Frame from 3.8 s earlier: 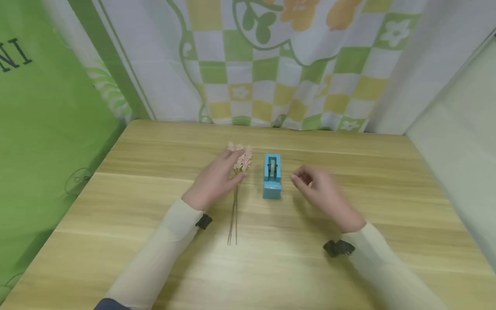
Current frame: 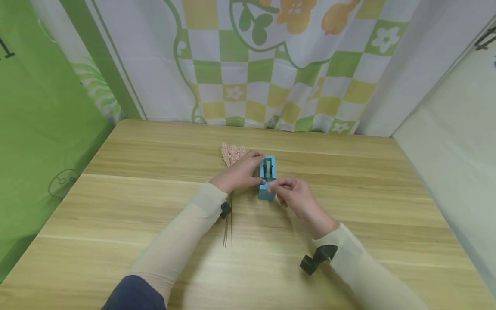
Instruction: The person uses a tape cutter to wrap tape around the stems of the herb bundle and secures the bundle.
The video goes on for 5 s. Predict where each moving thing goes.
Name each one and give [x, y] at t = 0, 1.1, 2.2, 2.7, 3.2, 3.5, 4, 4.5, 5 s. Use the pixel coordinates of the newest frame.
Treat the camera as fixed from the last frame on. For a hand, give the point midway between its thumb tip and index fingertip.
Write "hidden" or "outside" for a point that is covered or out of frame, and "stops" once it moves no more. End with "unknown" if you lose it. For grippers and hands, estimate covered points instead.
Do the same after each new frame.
right hand: [273, 186] [273, 196] [273, 204] [273, 207] [273, 213] [273, 215] [274, 221] stops

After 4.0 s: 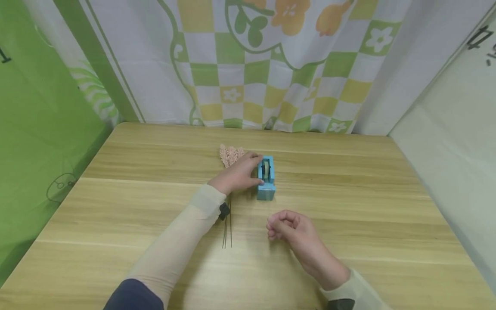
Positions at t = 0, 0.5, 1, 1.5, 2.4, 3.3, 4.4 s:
pink dried herb bundle: [230, 158] [230, 158] [230, 158] [232, 165] [236, 164] [237, 162] [240, 155]

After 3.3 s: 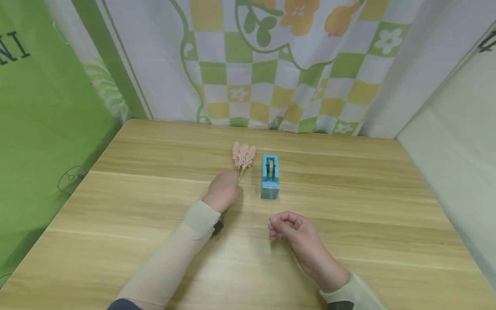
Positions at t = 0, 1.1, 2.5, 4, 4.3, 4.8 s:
pink dried herb bundle: [243, 160] [246, 153] [233, 185] [253, 217] [264, 214] [287, 204]
left hand: [240, 191] [229, 176] [196, 206] [215, 221] [228, 218] [247, 213]

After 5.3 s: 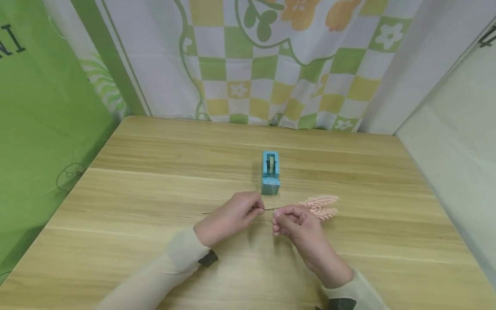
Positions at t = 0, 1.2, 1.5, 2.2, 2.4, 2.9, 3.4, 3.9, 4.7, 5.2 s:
pink dried herb bundle: [312, 206] [319, 209] [319, 209] [320, 208] [320, 207] [320, 208] [330, 205] [329, 206] [332, 208] [337, 211]
right hand: [276, 215] [274, 218] [275, 220] [278, 218] [278, 215] [273, 230] [279, 207] [277, 208] [277, 207] [281, 208]

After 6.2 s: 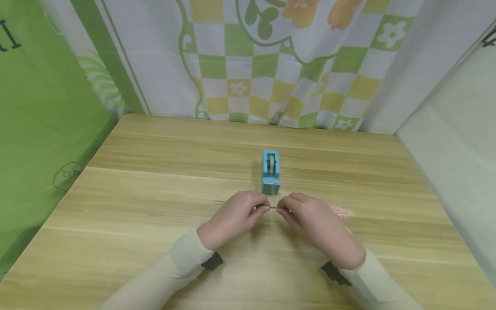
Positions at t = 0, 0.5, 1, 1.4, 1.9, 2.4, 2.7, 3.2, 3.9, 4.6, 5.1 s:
pink dried herb bundle: [338, 212] [334, 208] [335, 208] [334, 206] [336, 205] [339, 211] [337, 209] [336, 209] [332, 206] [331, 203] [334, 206]

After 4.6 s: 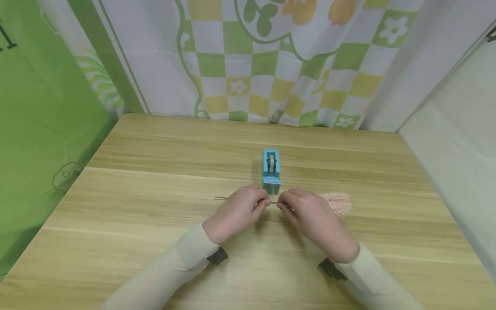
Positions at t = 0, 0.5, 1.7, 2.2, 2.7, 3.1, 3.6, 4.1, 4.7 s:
pink dried herb bundle: [332, 202] [335, 205] [330, 202] [330, 197] [333, 202] [332, 204] [329, 201] [327, 196] [324, 192]

